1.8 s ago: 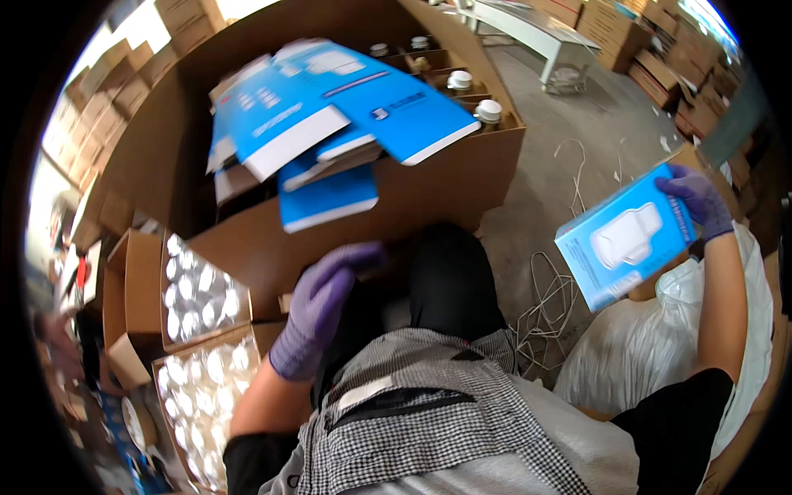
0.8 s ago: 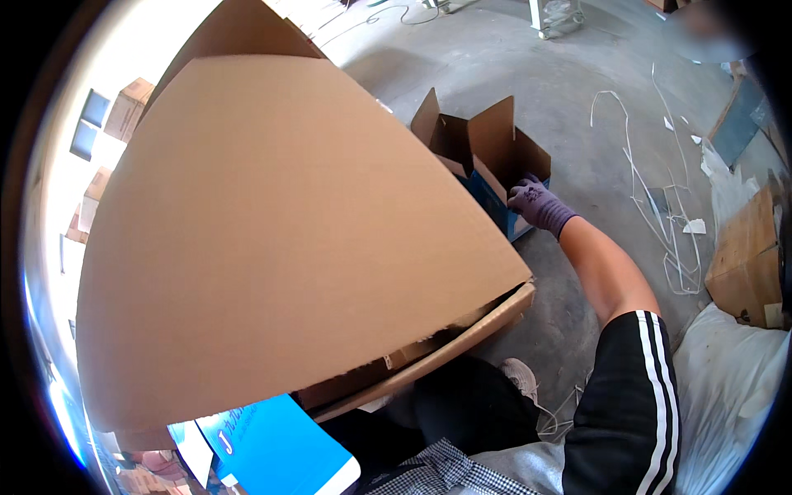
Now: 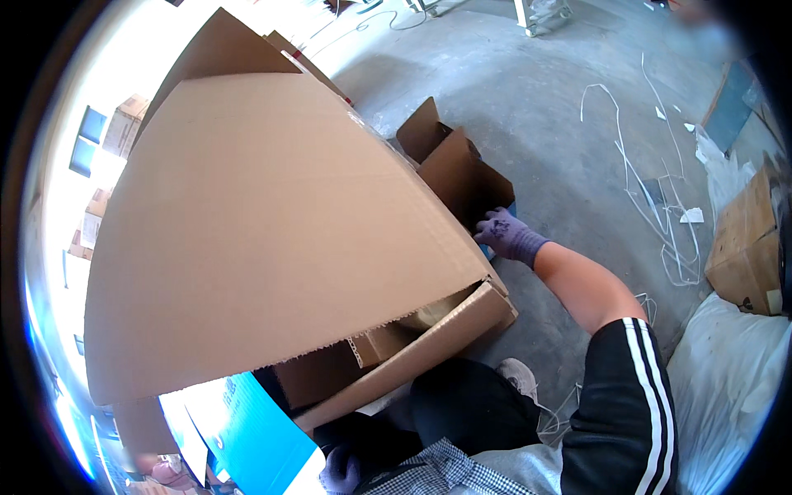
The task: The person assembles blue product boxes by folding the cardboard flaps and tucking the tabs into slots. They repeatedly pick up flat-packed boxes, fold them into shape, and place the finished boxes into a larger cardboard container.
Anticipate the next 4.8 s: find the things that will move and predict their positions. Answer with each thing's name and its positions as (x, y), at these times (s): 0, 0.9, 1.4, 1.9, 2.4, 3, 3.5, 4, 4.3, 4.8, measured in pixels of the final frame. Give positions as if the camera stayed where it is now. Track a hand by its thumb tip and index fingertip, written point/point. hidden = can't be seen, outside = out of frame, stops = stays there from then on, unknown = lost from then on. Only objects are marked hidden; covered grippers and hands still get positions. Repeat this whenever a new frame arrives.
blue product box: (470, 192) (479, 195) (479, 195) (479, 195) (479, 195) (479, 195) (479, 195) (474, 180) (469, 168) hidden
blue product box: (424, 134) (439, 134) (441, 129) (454, 128) (444, 125) (435, 131) (437, 132) (420, 121) (420, 121) hidden
left hand: (354, 460)/(344, 448) (356, 453)/(344, 441) (364, 459)/(351, 447) (371, 457)/(354, 446) (364, 457)/(351, 446) (365, 459)/(352, 448) (365, 459)/(352, 447) (366, 458)/(352, 447) (366, 456)/(351, 444) (358, 453)/(349, 444)
right hand: (492, 240)/(481, 239) (484, 131)/(494, 128) (479, 132)/(485, 134) (485, 164)/(494, 172) (466, 119)/(482, 97) (465, 122)/(470, 123) (470, 127)/(477, 128) (512, 187)/(505, 179) (499, 172)/(497, 167) (456, 465)/(458, 394)

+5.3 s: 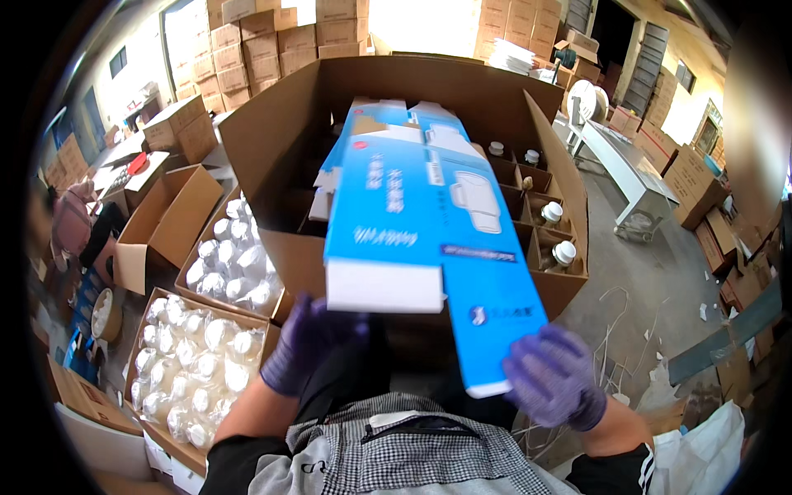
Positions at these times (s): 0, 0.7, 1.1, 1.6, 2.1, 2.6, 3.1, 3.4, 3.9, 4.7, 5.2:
blue product box: (427, 229) (384, 384) (448, 432) (424, 391) (430, 363) (434, 382) (430, 405) (431, 400) (486, 469) (565, 317) hidden
left hand: (321, 306)/(354, 300) (246, 331)/(277, 295) (364, 458)/(387, 389) (389, 386)/(385, 311) (390, 319)/(408, 313) (413, 334)/(422, 321) (405, 360)/(421, 337) (401, 358)/(419, 337) (536, 416)/(531, 393) (368, 363)/(375, 366) (382, 357)/(391, 348)
right hand: (507, 386)/(505, 362) (587, 368)/(548, 345) (567, 397)/(553, 349) (443, 435)/(455, 395) (426, 447)/(423, 402) (451, 438)/(460, 379) (434, 485)/(442, 405) (424, 480)/(426, 426) (535, 317)/(525, 319) (553, 342)/(559, 342) (546, 315)/(547, 311)

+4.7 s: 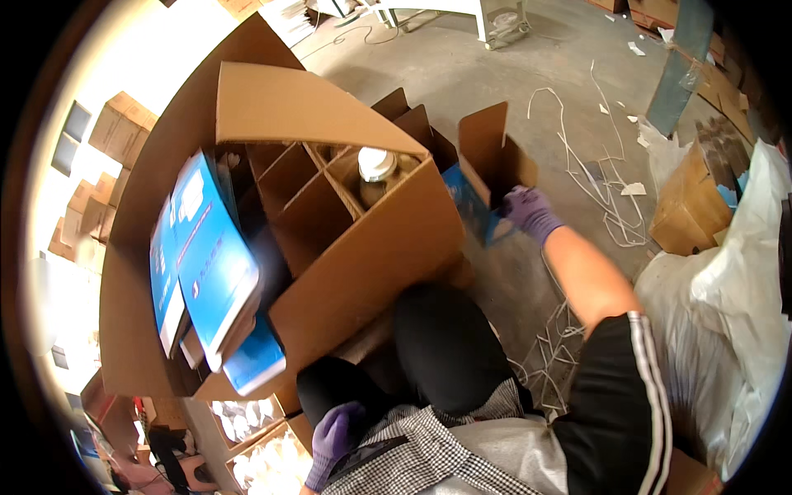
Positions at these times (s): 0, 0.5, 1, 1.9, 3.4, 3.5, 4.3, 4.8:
blue product box: (200, 254) (200, 254) (194, 262) (293, 467) outside outside (534, 216) (493, 220)
left hand: (343, 416)/(354, 408) (327, 424)/(329, 408) (204, 398)/(178, 380) outside/(222, 461) (285, 488)/(291, 453) outside/(297, 462) (348, 408)/(361, 392) (337, 433)/(319, 403)
right hand: (501, 212)/(508, 205) (467, 199)/(466, 192) (277, 314)/(222, 284) (396, 464)/(359, 426) (349, 486)/(313, 442) (344, 431)/(319, 390) (555, 249)/(566, 237) (498, 247)/(499, 236)

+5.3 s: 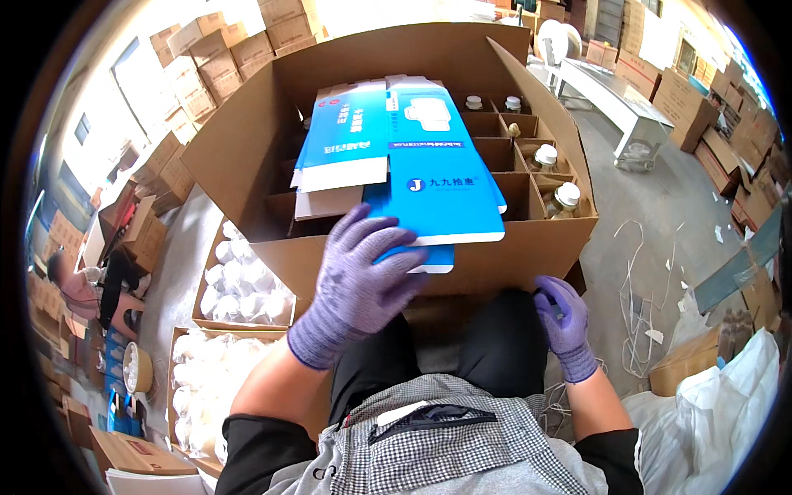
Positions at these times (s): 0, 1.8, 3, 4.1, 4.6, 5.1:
blue product box: (402, 155) (452, 408) (591, 437) (567, 320) (575, 317) (575, 317)
blue product box: hidden (409, 152) (409, 152) (409, 152) (415, 190) (394, 287)
left hand: (413, 271)/(419, 235) (400, 420)/(390, 389) (615, 453)/(640, 350) (432, 242)/(417, 164) (434, 321)/(448, 290) (237, 248)/(242, 223)
right hand: (541, 295)/(542, 279) (503, 473)/(511, 411) (645, 270)/(630, 257) (570, 347)/(576, 335) (536, 295)/(512, 285) (467, 378)/(461, 345)

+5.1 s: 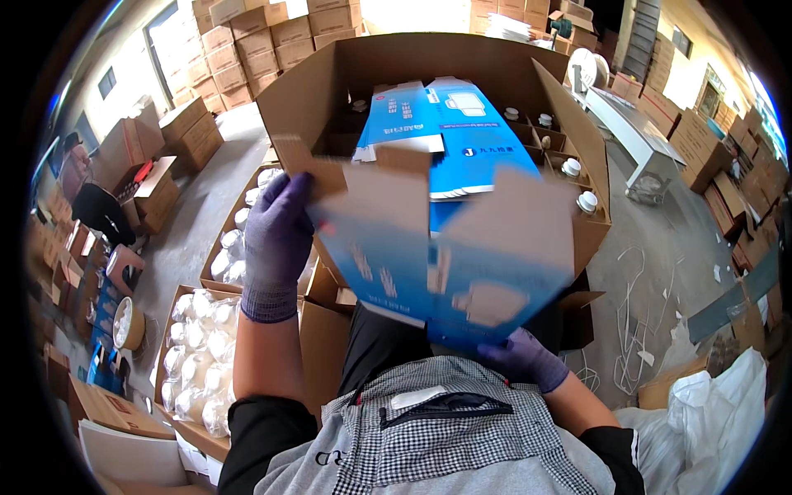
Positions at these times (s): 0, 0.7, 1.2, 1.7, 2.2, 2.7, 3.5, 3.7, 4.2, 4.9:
blue product box: (433, 254) (524, 354) (483, 325) (495, 356) (679, 331) (638, 243) (597, 193) (597, 193) hidden hidden
blue product box: (445, 130) (445, 130) (445, 130) (445, 130) (445, 130) (445, 130) (445, 130) (445, 130) (444, 146) (440, 164)
left hand: (308, 186)/(312, 169) (442, 398)/(458, 337) (452, 295)/(453, 244) (465, 316)/(476, 286) (517, 284)/(535, 269) (422, 323)/(424, 324) (431, 341)/(430, 333) (459, 335)/(461, 327) (415, 312)/(425, 303) (358, 174)/(365, 177)
right hand: (483, 353)/(479, 322) (596, 326)/(601, 300) (498, 382)/(507, 336) (562, 322)/(550, 281) (705, 284)/(695, 284) (624, 263)/(633, 262) (605, 218)/(610, 208) (592, 225)/(601, 194) (514, 249)/(509, 217) (487, 316)/(489, 255)

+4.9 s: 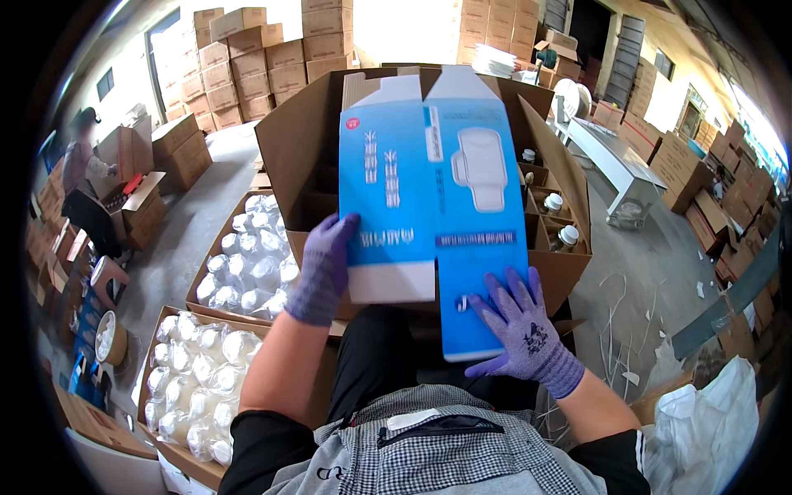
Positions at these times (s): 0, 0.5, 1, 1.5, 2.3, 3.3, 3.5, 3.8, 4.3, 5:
blue product box: (433, 204) (417, 175) (436, 162) (460, 270) (480, 370) (478, 371) (484, 377) (502, 402) (663, 342) (573, 281)
left hand: (355, 213)/(361, 215) (340, 163)/(348, 156) (316, 166)/(334, 160) (364, 296)/(373, 281) (423, 311)/(441, 286) (443, 323)/(456, 315) (451, 331)/(459, 318) (503, 351)/(513, 334) (476, 316)/(494, 311) (430, 352)/(434, 356)
right hand: (477, 352)/(480, 295) (482, 230)/(477, 211) (542, 307)/(535, 288) (599, 301)/(590, 243) (554, 382)/(539, 344) (474, 443)/(474, 387) (476, 447)/(477, 393) (566, 282)/(552, 267) (703, 304)/(697, 299) (569, 310)/(571, 308)

